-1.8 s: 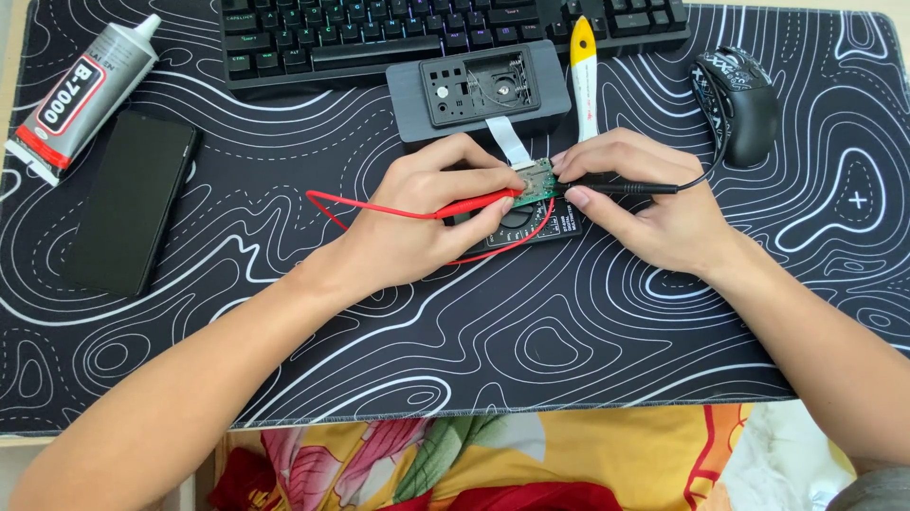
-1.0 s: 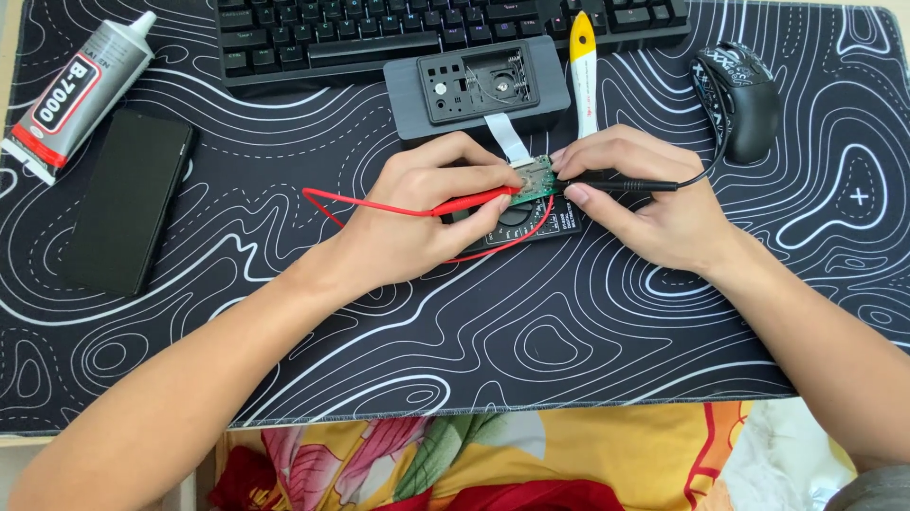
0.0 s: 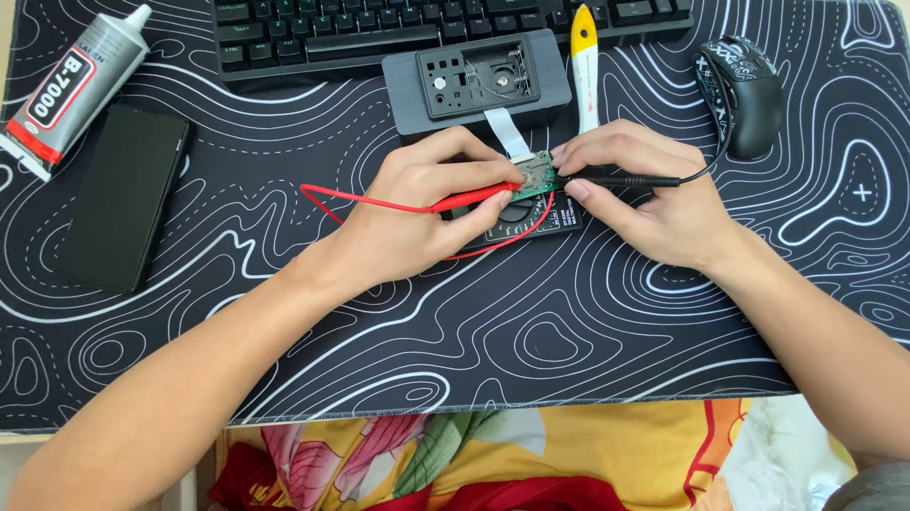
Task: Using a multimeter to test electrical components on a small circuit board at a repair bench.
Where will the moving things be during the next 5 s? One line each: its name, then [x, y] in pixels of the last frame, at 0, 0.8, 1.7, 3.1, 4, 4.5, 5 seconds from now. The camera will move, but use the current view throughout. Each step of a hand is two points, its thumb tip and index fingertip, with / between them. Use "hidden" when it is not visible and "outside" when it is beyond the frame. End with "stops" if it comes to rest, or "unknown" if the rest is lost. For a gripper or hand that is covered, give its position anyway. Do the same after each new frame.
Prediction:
black multimeter probe: [621, 180] [623, 179] [623, 170] [615, 164] [620, 165] [621, 155] [613, 167]
right hand: [570, 184]/[563, 171] [570, 184]/[563, 171] [572, 177]/[566, 167] [562, 182]/[558, 171] [561, 165]/[561, 160] [565, 160]/[562, 158] [561, 175]/[555, 164]

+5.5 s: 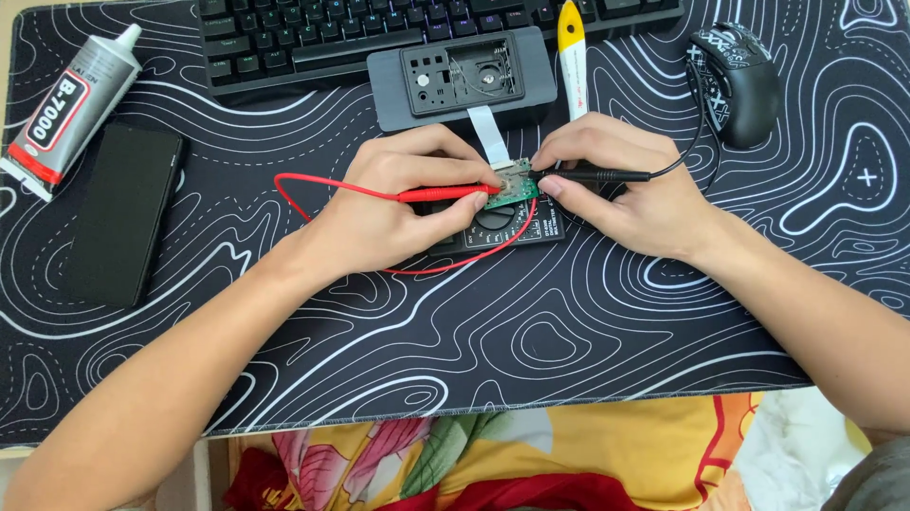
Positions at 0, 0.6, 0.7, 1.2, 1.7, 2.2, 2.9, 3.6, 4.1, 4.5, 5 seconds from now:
black multimeter probe: [593, 175] [590, 177] [590, 178] [588, 178] [577, 189] [565, 189] [567, 174] [569, 156] [562, 153] [581, 164] [592, 167]
gray opened device housing: [462, 78] [462, 78] [462, 78] [462, 78] [462, 78] [464, 75] [480, 72] [476, 72] [465, 74] stops
left hand: [485, 193]/[503, 184] [477, 190]/[499, 185] [478, 191]/[500, 186] [480, 199]/[492, 195] [478, 199]/[494, 193] [478, 203]/[490, 198] [475, 182]/[491, 175] stops
right hand: [543, 182]/[536, 166] [540, 184]/[535, 167] [540, 185]/[535, 168] [538, 186]/[533, 168] [532, 246]/[524, 162] [527, 257]/[512, 158] [519, 236]/[519, 144] [524, 238]/[528, 112] [521, 242]/[523, 103] [536, 220]/[541, 115] [549, 172]/[529, 162]

